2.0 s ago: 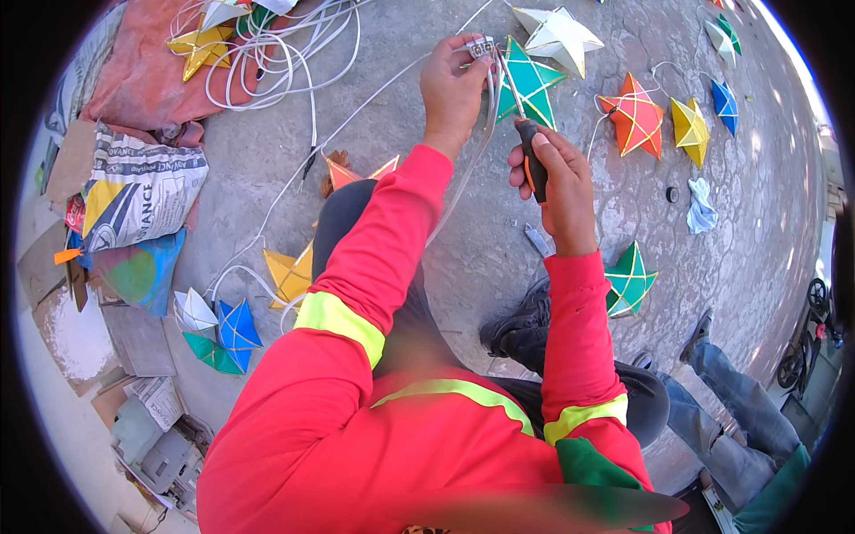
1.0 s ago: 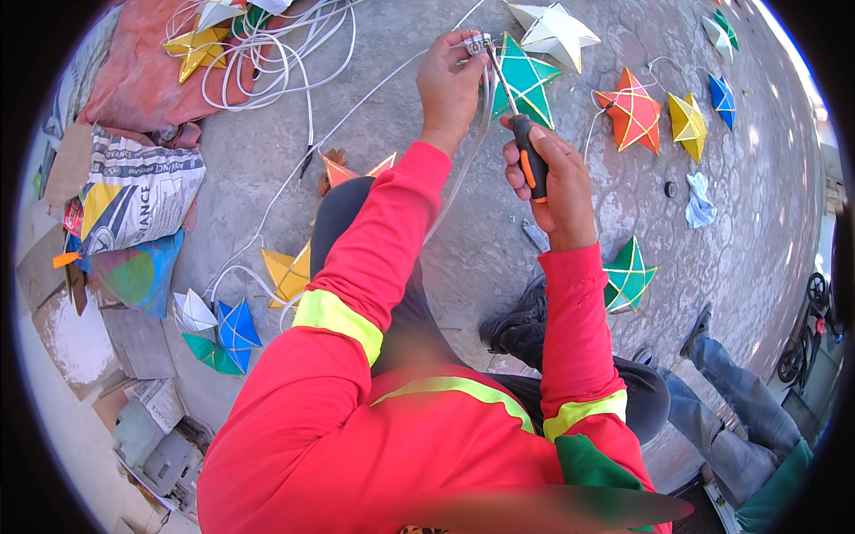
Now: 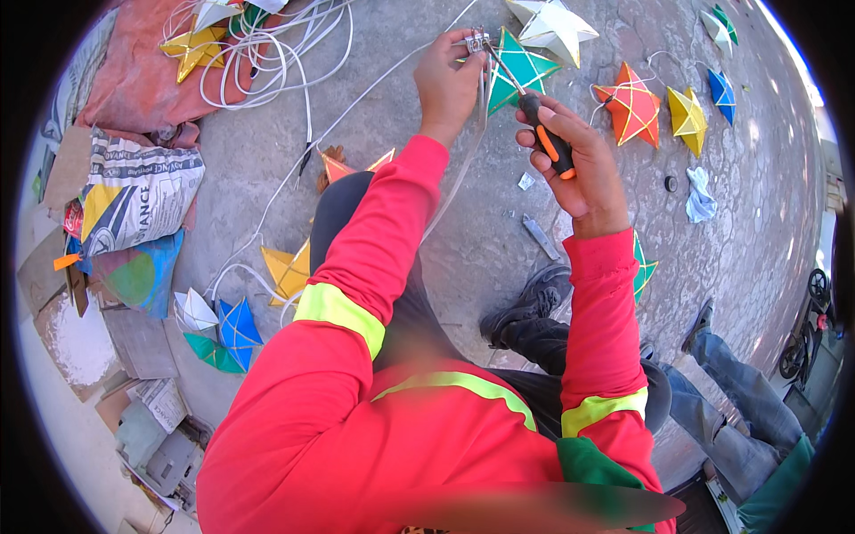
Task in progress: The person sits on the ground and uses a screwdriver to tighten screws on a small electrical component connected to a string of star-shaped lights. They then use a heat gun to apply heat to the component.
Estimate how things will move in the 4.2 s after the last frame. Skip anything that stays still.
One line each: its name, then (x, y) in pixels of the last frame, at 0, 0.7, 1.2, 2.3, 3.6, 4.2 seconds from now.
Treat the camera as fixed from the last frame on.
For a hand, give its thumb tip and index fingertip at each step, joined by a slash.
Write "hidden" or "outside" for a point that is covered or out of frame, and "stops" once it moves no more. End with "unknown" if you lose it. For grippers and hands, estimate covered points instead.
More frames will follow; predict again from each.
black and orange screwdriver: (533, 111) (555, 79) (557, 73) hidden (556, 201) (556, 201)
white electrical plug with cord: (476, 43) (478, 46) (479, 46) (506, 58) (513, 62) (512, 62)
left hand: (484, 54)/(474, 34) (489, 57)/(480, 38) (488, 56)/(479, 41) (511, 71)/(506, 47) (518, 73)/(512, 55) (515, 70)/(508, 55)
right hand: (546, 108)/(527, 95) (565, 85)/(572, 68) (565, 78)/(567, 65) (552, 115)/(557, 98) (531, 72)/(537, 64) (532, 80)/(531, 75)

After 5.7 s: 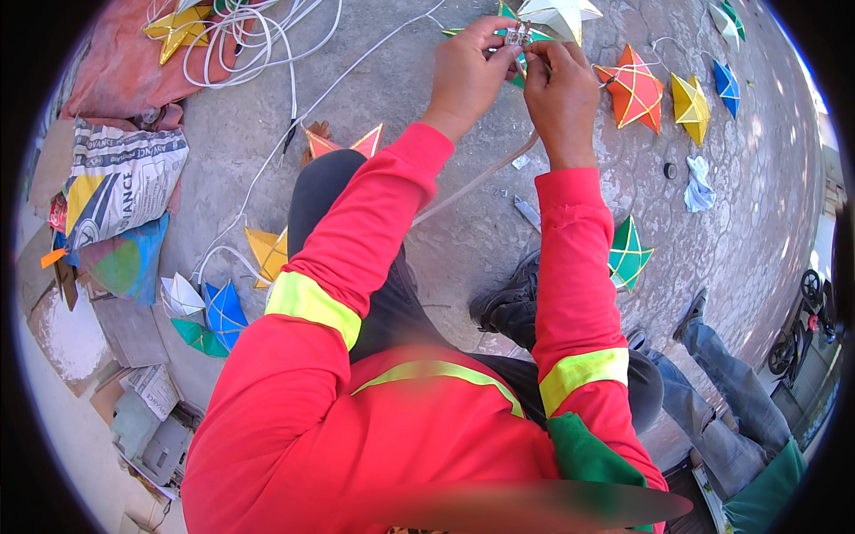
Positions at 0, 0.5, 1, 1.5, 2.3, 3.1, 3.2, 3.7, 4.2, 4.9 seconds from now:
white electrical plug with cord: (517, 37) (522, 38) (502, 33) (498, 43) (520, 61) (518, 63) (521, 68) (519, 64) (512, 58) (504, 46)
left hand: (517, 49)/(515, 29) (521, 51)/(520, 27) (512, 42)/(514, 26) (536, 57)/(534, 50) (546, 83)/(544, 74) (541, 85)/(544, 78) (543, 86)/(551, 77) (542, 83)/(543, 82) (538, 77)/(537, 77) (528, 54)/(528, 60)
right hand: (532, 51)/(535, 48) (540, 54)/(540, 51) (549, 54)/(552, 44) (542, 62)/(544, 49) (562, 68)/(558, 67) (562, 79)/(568, 78) (556, 85)/(560, 92) (561, 88)/(552, 66) (569, 83)/(563, 67) (549, 73)/(552, 66)

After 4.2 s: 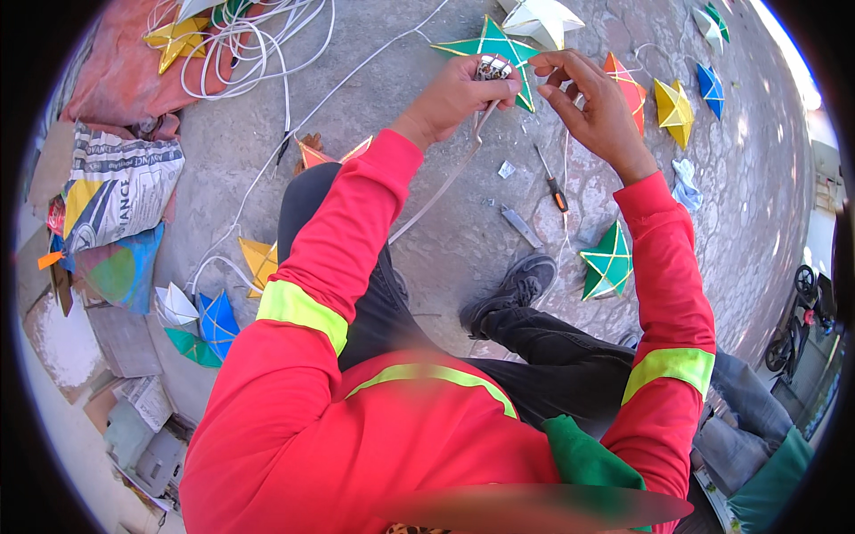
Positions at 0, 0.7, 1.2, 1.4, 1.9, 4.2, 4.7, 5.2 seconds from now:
white electrical plug with cord: (493, 68) (485, 58) (477, 54) (483, 59) (466, 51) (484, 71) (491, 70) (494, 68)
left hand: (518, 86)/(516, 85) (508, 64)/(508, 70) (503, 61)/(504, 62) (506, 64)/(506, 65) (479, 46)/(489, 50) (478, 55)/(501, 59) (483, 51)/(510, 59) (483, 50)/(512, 59)
right hand: (547, 90)/(541, 75) (528, 82)/(530, 74) (534, 67)/(536, 68) (520, 71)/(529, 68) (488, 81)/(495, 75) (510, 91)/(509, 87) stops

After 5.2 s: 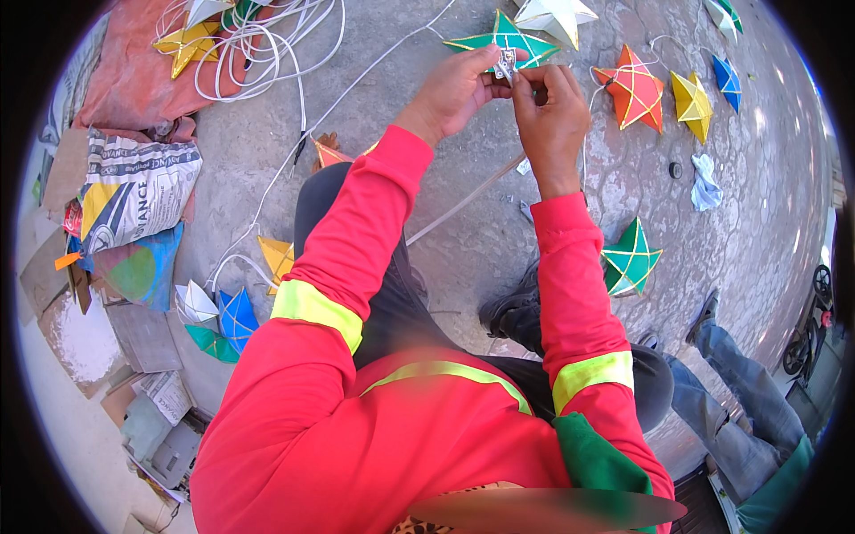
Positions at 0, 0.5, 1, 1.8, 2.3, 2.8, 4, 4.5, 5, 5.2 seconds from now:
white electrical plug with cord: (505, 63) (508, 69) (517, 66) (512, 72) (513, 69) (516, 71) (508, 57) (503, 48) outside hidden
left hand: (493, 45)/(524, 53) (501, 57)/(519, 59) (510, 64)/(525, 61) (511, 73)/(520, 72) (500, 56)/(523, 62) (501, 55)/(520, 65) (516, 63)/(518, 59) (514, 56)/(512, 46) outside unknown
right hand: (522, 79)/(525, 79) (520, 81)/(526, 83) (526, 80)/(528, 84) (522, 88)/(521, 83) (525, 83)/(529, 82) (528, 85)/(533, 80) (554, 182)/(572, 174) (596, 125)/(600, 123) (697, 186)/(697, 190) (706, 440)/(699, 428)

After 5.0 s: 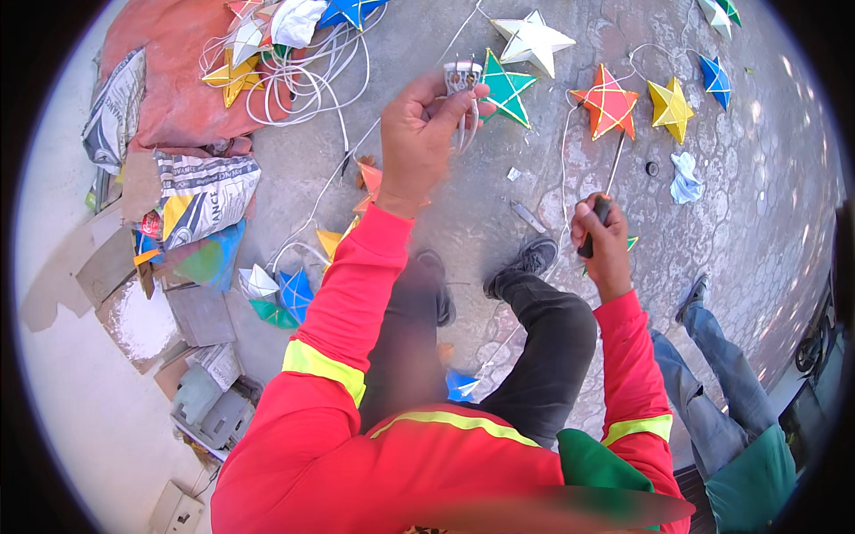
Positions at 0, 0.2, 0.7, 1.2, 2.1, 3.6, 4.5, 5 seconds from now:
white electrical plug with cord: (462, 77) outside hidden hidden hidden hidden hidden hidden
left hand: (465, 94)/(467, 71) outside unknown
right hand: (582, 207)/(587, 208) (546, 341)/(551, 338) unknown

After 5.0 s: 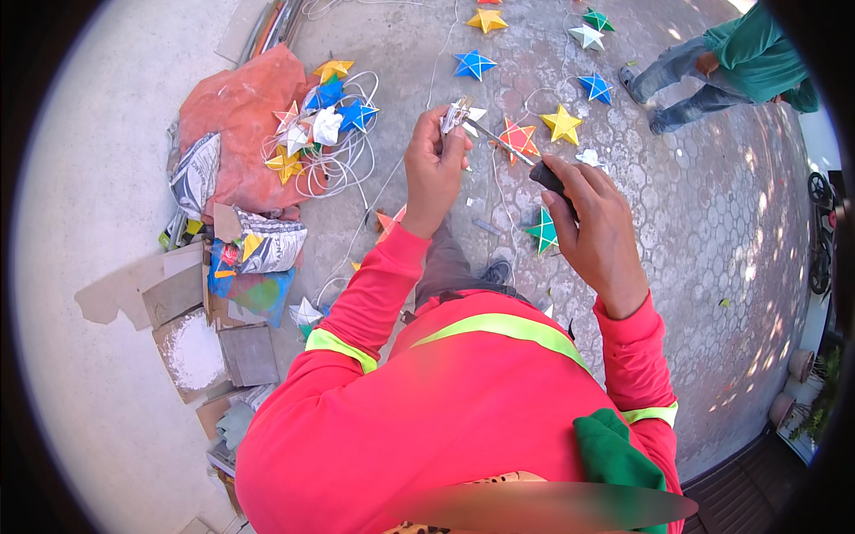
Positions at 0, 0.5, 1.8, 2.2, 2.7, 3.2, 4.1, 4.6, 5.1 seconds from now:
white electrical plug with cord: (454, 117) (461, 132) (497, 146) (499, 145) (498, 145) (500, 143) (512, 165) (498, 165) (503, 156)
left hand: (460, 130)/(457, 112) (466, 145)/(462, 131) (503, 156)/(502, 144) (506, 155)/(504, 143) (506, 155)/(506, 143) (502, 155)/(502, 146) (514, 182)/(515, 161) (509, 177)/(514, 163) (491, 149)/(509, 154)
right hand: (554, 199)/(549, 158) (533, 180)/(539, 169) (516, 154)/(525, 146) (518, 156)/(521, 141) (519, 154)/(523, 141) (527, 146)/(530, 138) (541, 134)/(535, 123) (507, 150)/(506, 139) (510, 148)/(510, 134)

